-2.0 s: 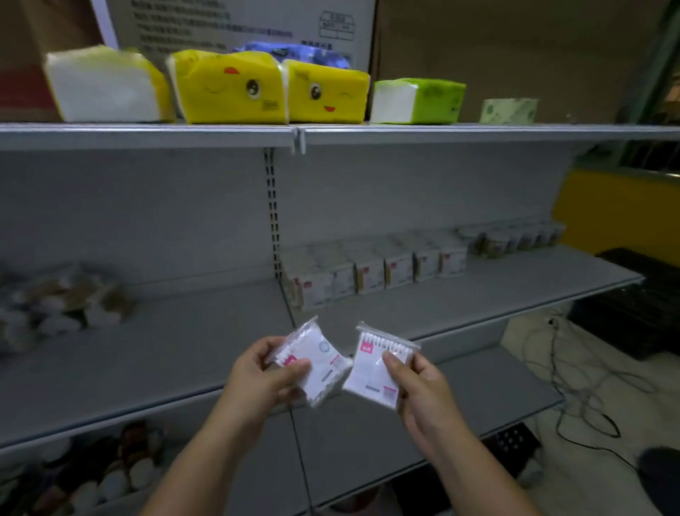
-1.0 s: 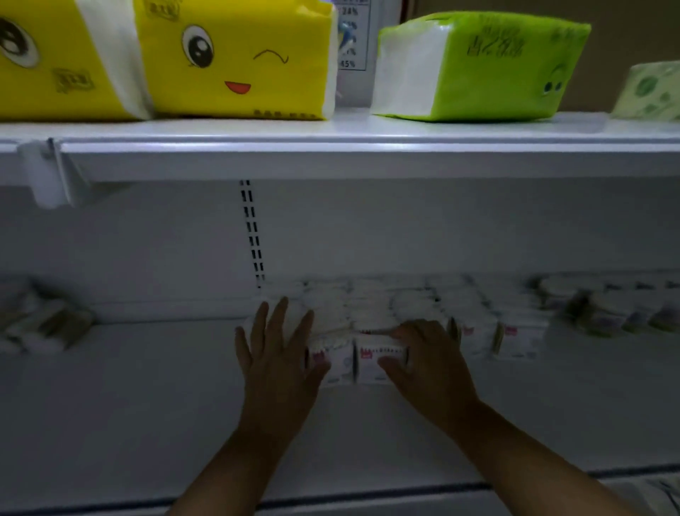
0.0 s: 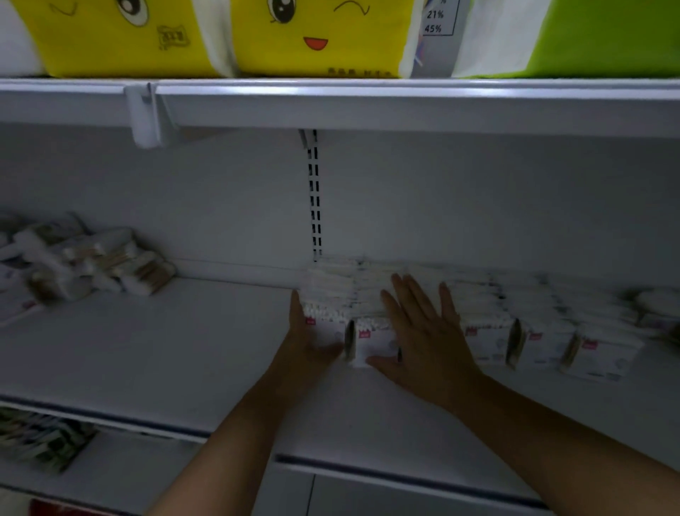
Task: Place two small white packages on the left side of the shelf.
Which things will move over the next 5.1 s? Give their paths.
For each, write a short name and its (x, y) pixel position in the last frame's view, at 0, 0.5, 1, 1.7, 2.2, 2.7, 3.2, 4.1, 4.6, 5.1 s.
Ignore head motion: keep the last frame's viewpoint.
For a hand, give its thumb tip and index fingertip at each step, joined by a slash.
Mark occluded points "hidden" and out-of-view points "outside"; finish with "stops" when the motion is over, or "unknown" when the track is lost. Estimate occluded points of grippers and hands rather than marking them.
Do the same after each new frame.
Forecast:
white cotton swab packet: (412, 345) (380, 356) stops
white cotton swab packet: hidden hidden hidden outside outside outside outside outside (399, 509) (505, 371)
white cotton swab packet: hidden hidden hidden (14, 303) (14, 303) (19, 301) outside outside outside (573, 395)
left hand: (341, 343)/(299, 287) (347, 334)/(300, 272) (324, 334)/(297, 276) outside outside outside outside outside (395, 495)/(392, 415) (486, 385)/(479, 348)
right hand: (370, 357)/(390, 297) (390, 344)/(411, 272) (354, 351)/(350, 289) outside outside outside/(43, 290) outside outside outside (573, 391)/(600, 375)

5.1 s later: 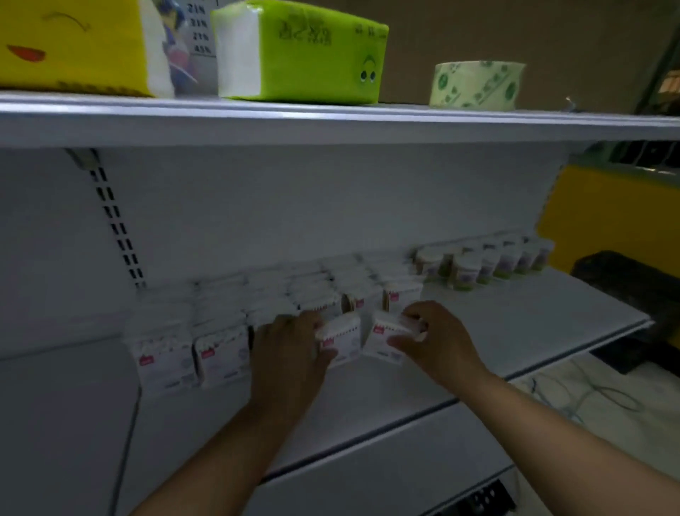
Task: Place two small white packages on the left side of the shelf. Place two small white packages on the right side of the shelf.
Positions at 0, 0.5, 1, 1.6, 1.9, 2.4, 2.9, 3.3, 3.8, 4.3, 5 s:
white cotton swab packet: (339, 338) (335, 325) (329, 331) stops
white cotton swab packet: (389, 337) (367, 317) hidden hidden hidden hidden hidden hidden hidden hidden (371, 316)
left hand: (332, 356)/(319, 327) (325, 325)/(318, 290) (243, 349)/(219, 298) unknown
right hand: (388, 334)/(401, 316) (379, 324)/(382, 304) (322, 345)/(306, 301) outside outside outside outside outside outside outside (426, 493)/outside

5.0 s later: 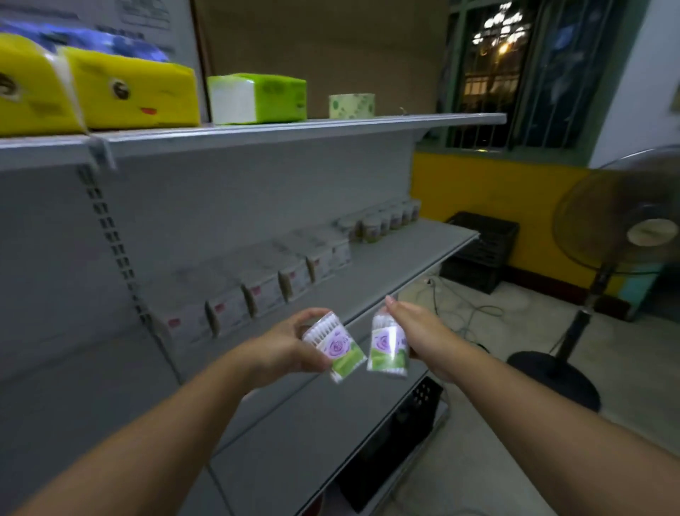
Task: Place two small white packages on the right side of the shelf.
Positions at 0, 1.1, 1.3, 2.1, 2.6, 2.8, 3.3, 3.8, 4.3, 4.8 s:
heart-shaped cotton swab tub: (335, 346) (361, 231) stops
heart-shaped cotton swab tub: (388, 344) (420, 234) (422, 230) (421, 231) (420, 230) (421, 229) stops
left hand: (325, 370)/(336, 319) (367, 239)/(352, 224) (366, 239)/(346, 221) (355, 238)/(348, 216) (362, 237)/(348, 219) (361, 238)/(349, 217) (356, 236)/(349, 220) (364, 235)/(352, 219) stops
right hand: (382, 300)/(377, 318) (416, 236)/(417, 223) (420, 231)/(419, 222) (417, 238)/(420, 221) stops

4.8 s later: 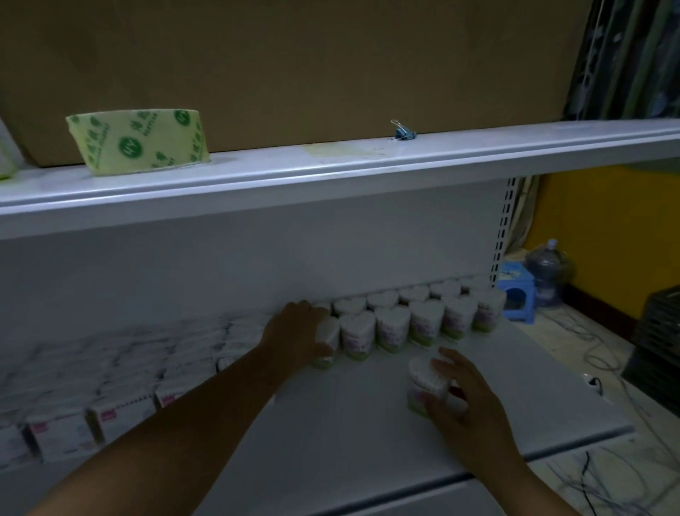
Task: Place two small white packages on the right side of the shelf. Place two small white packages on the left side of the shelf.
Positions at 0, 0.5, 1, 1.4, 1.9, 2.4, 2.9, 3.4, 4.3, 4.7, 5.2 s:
heart-shaped cotton swab tub: (428, 386) (432, 381) (497, 331) (495, 321) stops
left hand: (334, 346)/(325, 306) (338, 347)/(324, 295) (418, 336)/(416, 318) (465, 317)/(463, 304) (461, 310)/(455, 286) (307, 327)/(304, 292) outside outside outside outside outside
right hand: (421, 394)/(430, 366) (424, 390)/(433, 360) (489, 339)/(501, 324) (489, 328)/(502, 309) (488, 323)/(508, 310) (418, 325)/(426, 308) outside outside outside outside outside

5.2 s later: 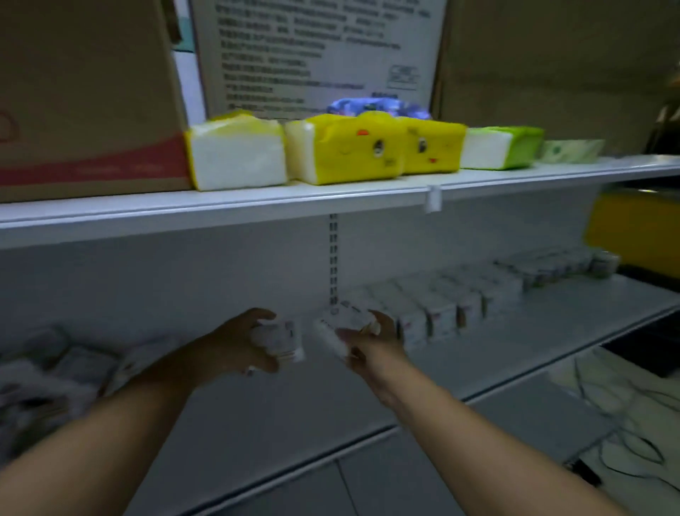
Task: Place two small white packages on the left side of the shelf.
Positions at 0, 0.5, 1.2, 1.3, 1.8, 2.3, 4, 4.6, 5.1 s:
white cotton swab packet: (277, 340) (425, 381) (447, 347) (458, 343) (491, 323) (488, 326) hidden hidden (390, 336)
white cotton swab packet: (345, 327) (478, 376) (482, 336) (495, 329) (506, 303) (514, 294) hidden hidden hidden
white cotton swab packet: hidden hidden hidden hidden hidden hidden (90, 365) (71, 368) (166, 380)
white cotton swab packet: hidden hidden hidden hidden hidden hidden (155, 355) (136, 357) (236, 352)
left hand: (277, 370)/(282, 325) (424, 383)/(404, 338) (440, 346)/(440, 325) (451, 340)/(449, 320) (484, 320)/(484, 303) (476, 324)/(478, 306) (257, 372)/(260, 365) (83, 370)/(63, 413) (153, 380)/(154, 373)
right hand: (335, 335)/(342, 311) (485, 385)/(486, 366) (485, 336)/(490, 331) (498, 330)/(503, 325) (520, 302)/(523, 301) (520, 280)/(524, 276) (207, 376)/(204, 361) (162, 354)/(175, 345) (251, 366)/(259, 356)

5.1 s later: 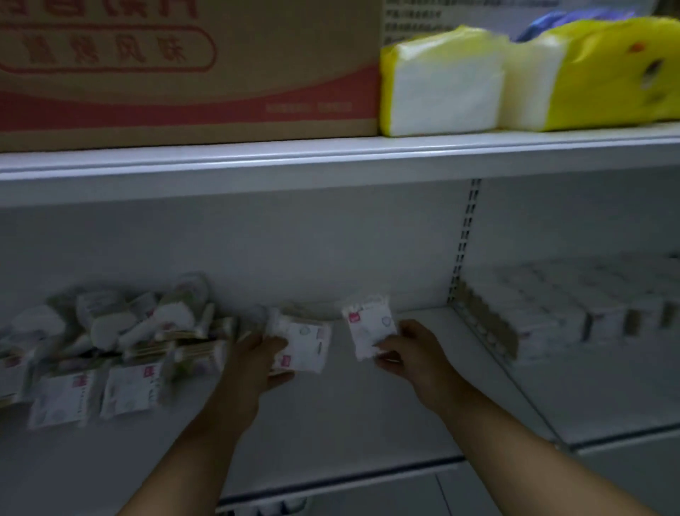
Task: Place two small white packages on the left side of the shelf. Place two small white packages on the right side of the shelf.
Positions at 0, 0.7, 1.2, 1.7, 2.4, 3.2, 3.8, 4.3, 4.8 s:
white cotton swab packet: (299, 344) (638, 396) (593, 331) (605, 333) hidden hidden hidden hidden hidden
white cotton swab packet: (370, 327) outside (670, 328) (636, 329) hidden hidden hidden hidden hidden
heart-shaped cotton swab tub: (254, 338) (254, 338) (254, 338) (254, 338) (254, 338) (254, 338) (260, 327) (317, 354) outside
heart-shaped cotton swab tub: (292, 331) (292, 331) (292, 331) (292, 331) (292, 331) (292, 331) (291, 316) (371, 386) outside
left hand: (285, 340)/(286, 334) (623, 401)/(601, 372) (585, 315)/(573, 299) (584, 347)/(587, 287) (593, 323)/(560, 269) (302, 430)/(289, 396) (280, 346)/(255, 321) (327, 366)/(311, 337) outside/(593, 468)
right hand: (378, 342)/(385, 333) (653, 393)/(653, 383) (642, 335)/(652, 304) (615, 356)/(599, 306) (628, 335)/(588, 293) (319, 372)/(329, 335) (288, 312)/(301, 320) (388, 395)/(356, 380) outside

